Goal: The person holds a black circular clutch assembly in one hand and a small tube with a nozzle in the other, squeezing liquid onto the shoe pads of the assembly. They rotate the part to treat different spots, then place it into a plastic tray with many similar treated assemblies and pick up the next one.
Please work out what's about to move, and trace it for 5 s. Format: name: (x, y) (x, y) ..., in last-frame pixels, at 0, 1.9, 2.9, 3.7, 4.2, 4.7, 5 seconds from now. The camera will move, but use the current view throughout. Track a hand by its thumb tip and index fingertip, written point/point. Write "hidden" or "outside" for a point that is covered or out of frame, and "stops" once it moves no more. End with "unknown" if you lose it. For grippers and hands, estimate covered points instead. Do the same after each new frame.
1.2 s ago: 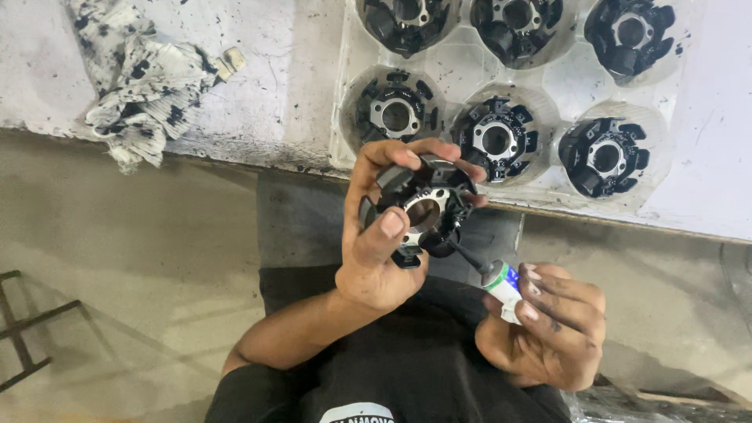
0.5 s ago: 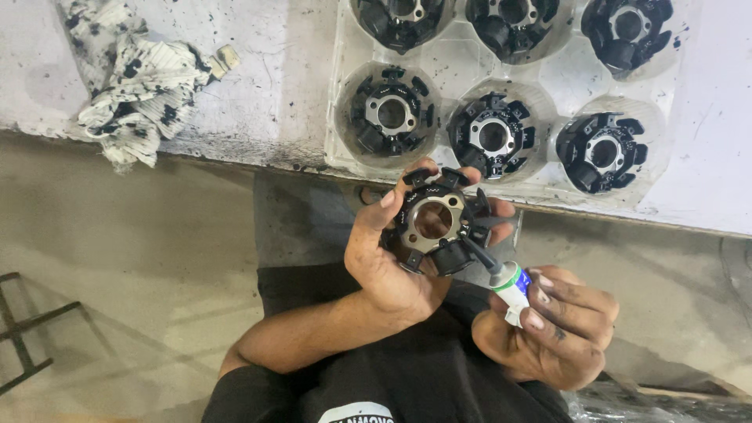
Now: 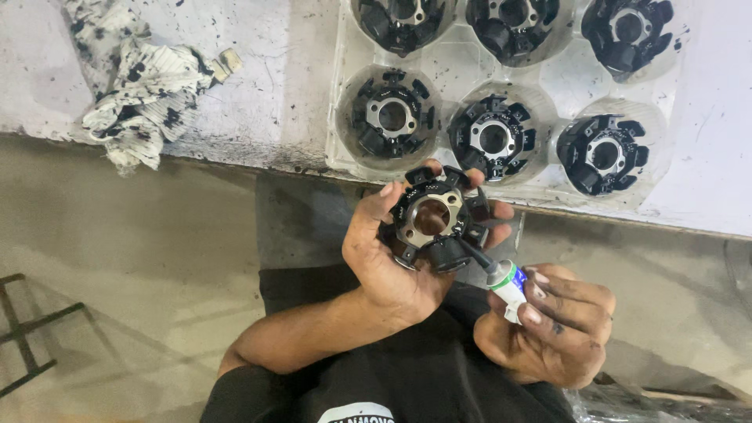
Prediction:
small white tube with nozzle: (508, 283) (442, 272) (450, 218) (499, 259) (479, 273) (465, 273) (467, 274)
black circular clutch assembly: hidden hidden hidden (397, 160) (401, 218) (401, 218) (406, 213)
right hand: (495, 291)/(531, 309) (446, 289)/(451, 290) (437, 233)/(463, 238) (489, 266)/(537, 269) (470, 283)/(512, 297) (453, 285)/(483, 301) (457, 286)/(485, 295)

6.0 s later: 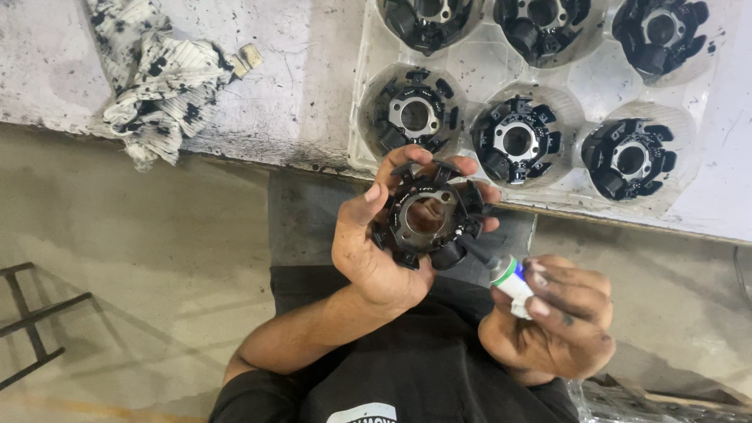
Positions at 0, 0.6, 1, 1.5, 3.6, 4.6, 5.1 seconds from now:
small white tube with nozzle: (511, 278) (535, 282) (512, 274) (511, 279) (653, 226) (389, 249) (35, 92)
left hand: (371, 189)/(425, 166) (384, 190)/(432, 160) (388, 185)/(438, 161) (391, 183)/(439, 165) unknown
right hand: (500, 286)/(547, 303) (521, 287)/(571, 311) (500, 279)/(543, 303) (497, 280)/(541, 300) (638, 236)/(661, 250) (414, 277)/(447, 253) (673, 197)/(714, 196)

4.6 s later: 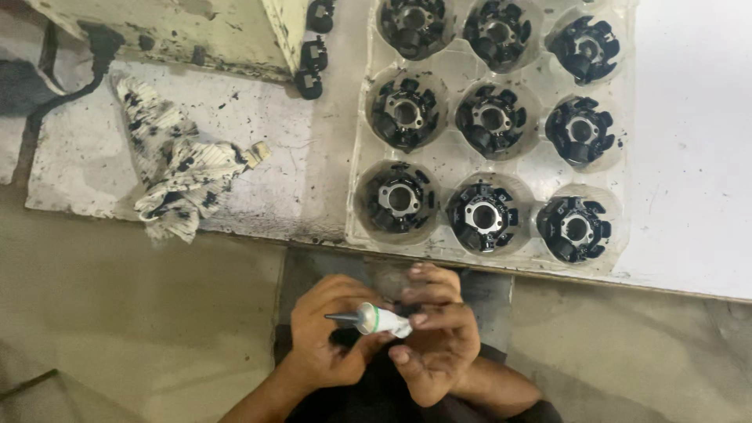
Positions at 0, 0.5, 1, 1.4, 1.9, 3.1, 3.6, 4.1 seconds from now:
small white tube with nozzle: (378, 320) (66, 190) (106, 159) (106, 159) (106, 159) hidden hidden hidden
clear plastic tray of clutch assemblies: (493, 82) (493, 82) (493, 82) (494, 98) (509, 97) (706, 195) (718, 205) (668, 212)
left hand: (386, 324)/(373, 308) (76, 207)/(84, 213) (238, 282)/(222, 283) (373, 270)/(348, 185) (379, 266)/(357, 191) (360, 277)/(338, 185) (351, 277)/(328, 186) (367, 269)/(339, 180)
right hand: (402, 343)/(429, 319) (612, 262)/(643, 260) (656, 22)/(652, 34) (627, 62)/(607, 110) (663, 42)/(655, 62) (710, 162)/(715, 170) (708, 173)/(716, 178) (737, 171)/(750, 175)

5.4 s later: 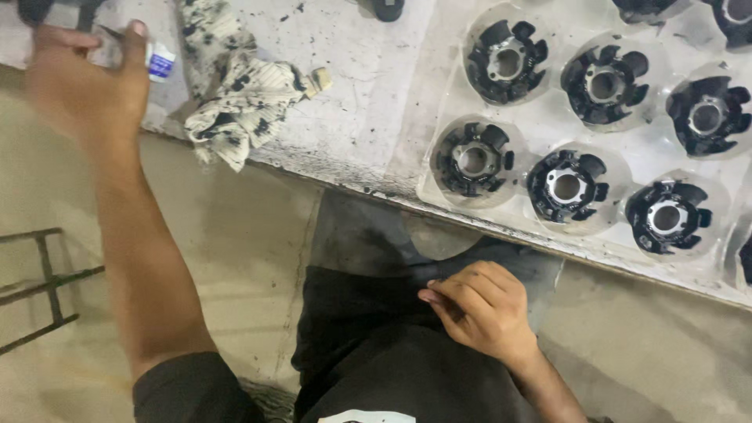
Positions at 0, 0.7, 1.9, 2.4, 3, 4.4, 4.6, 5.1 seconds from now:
small white tube with nozzle: (155, 61) (439, 237) (523, 261) (521, 258) (546, 270) (534, 297) stops
black circular clutch assembly: (472, 159) (472, 159) (475, 164) (473, 162) (470, 163) (491, 236) (499, 237) (498, 231)
left hand: (140, 23)/(92, 19) (463, 257)/(420, 205) (445, 161)/(443, 165) (446, 145)/(447, 151) (409, 201)/(397, 185) (474, 254)/(509, 206) (494, 255)/(524, 210) (492, 243)/(519, 207)
right hand: (422, 291)/(437, 287) (454, 290)/(497, 255) (522, 272)/(538, 254) (522, 272)/(538, 253) (538, 283)/(573, 270) (524, 308)/(555, 317) (528, 307)/(555, 316) (532, 311)/(555, 318)

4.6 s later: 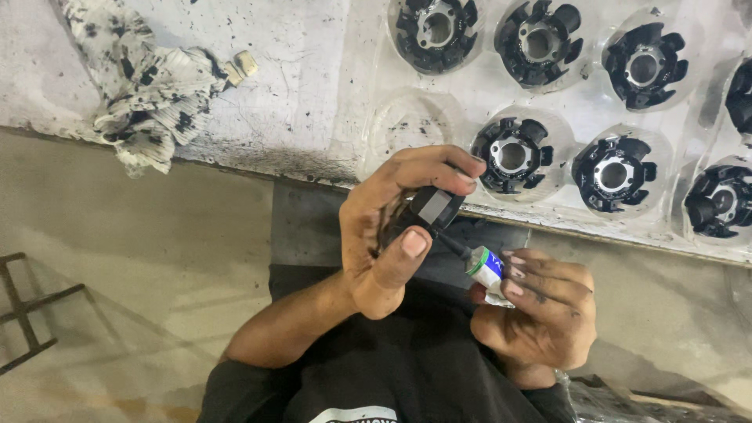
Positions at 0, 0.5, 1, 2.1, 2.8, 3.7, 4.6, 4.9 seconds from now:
small white tube with nozzle: (485, 268) (486, 267) (487, 270) (493, 264) (577, 268) (562, 269) (516, 262) (505, 280)
black circular clutch assembly: (423, 213) (425, 206) (425, 209) (422, 204) (425, 148) (422, 130) stops
black circular clutch assembly: (437, 28) (437, 28) (437, 28) (437, 28) (437, 28) (455, 182) (438, 185) (456, 211)
left hand: (421, 232)/(456, 181) (423, 219)/(453, 179) (398, 209)/(435, 178) (373, 180)/(423, 156) (426, 120)/(447, 112) (472, 247)/(440, 160) (380, 143)/(453, 123) (430, 224)/(473, 184)
right hand: (485, 279)/(510, 285) (490, 282)/(510, 287) (495, 282)/(511, 287) (492, 273)/(516, 281) (600, 288)/(619, 269) (564, 299)/(597, 260) (514, 270)/(546, 274) (490, 291)/(527, 295)

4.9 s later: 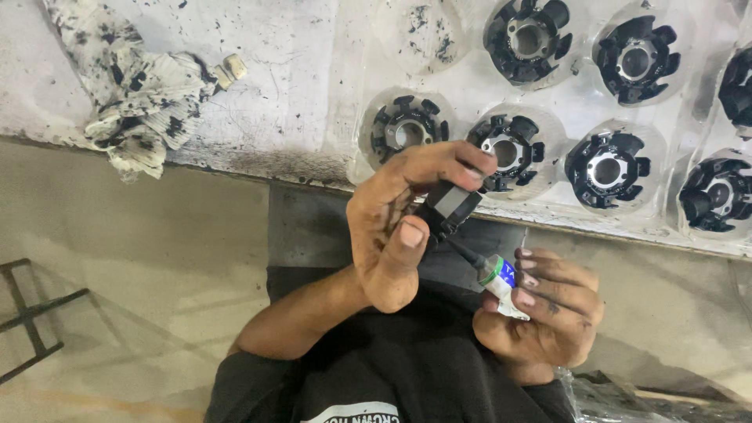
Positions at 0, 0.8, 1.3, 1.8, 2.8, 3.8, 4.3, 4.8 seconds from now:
small white tube with nozzle: (499, 277) (501, 279) (538, 285) (517, 277) (540, 260) (489, 261) (499, 277) (503, 277)
black circular clutch assembly: (442, 209) (446, 208) (443, 204) (444, 207) (419, 27) (429, 18) stops
black circular clutch assembly: (528, 39) (528, 39) (528, 39) (528, 39) (528, 39) (435, 158) (448, 212) (459, 210)
left hand: (417, 223)/(462, 182) (413, 208)/(464, 178) (388, 180)/(440, 164) (394, 176)/(446, 168) (436, 1)/outside (395, 165)/(435, 102) (453, 240)/(479, 178) (462, 232)/(486, 186)
right hand: (485, 289)/(522, 292) (490, 283)/(523, 296) (531, 283)/(570, 301) (503, 282)/(539, 295) (546, 272)/(575, 266) (485, 268)/(519, 287) (489, 290)/(520, 305) (501, 282)/(525, 304)

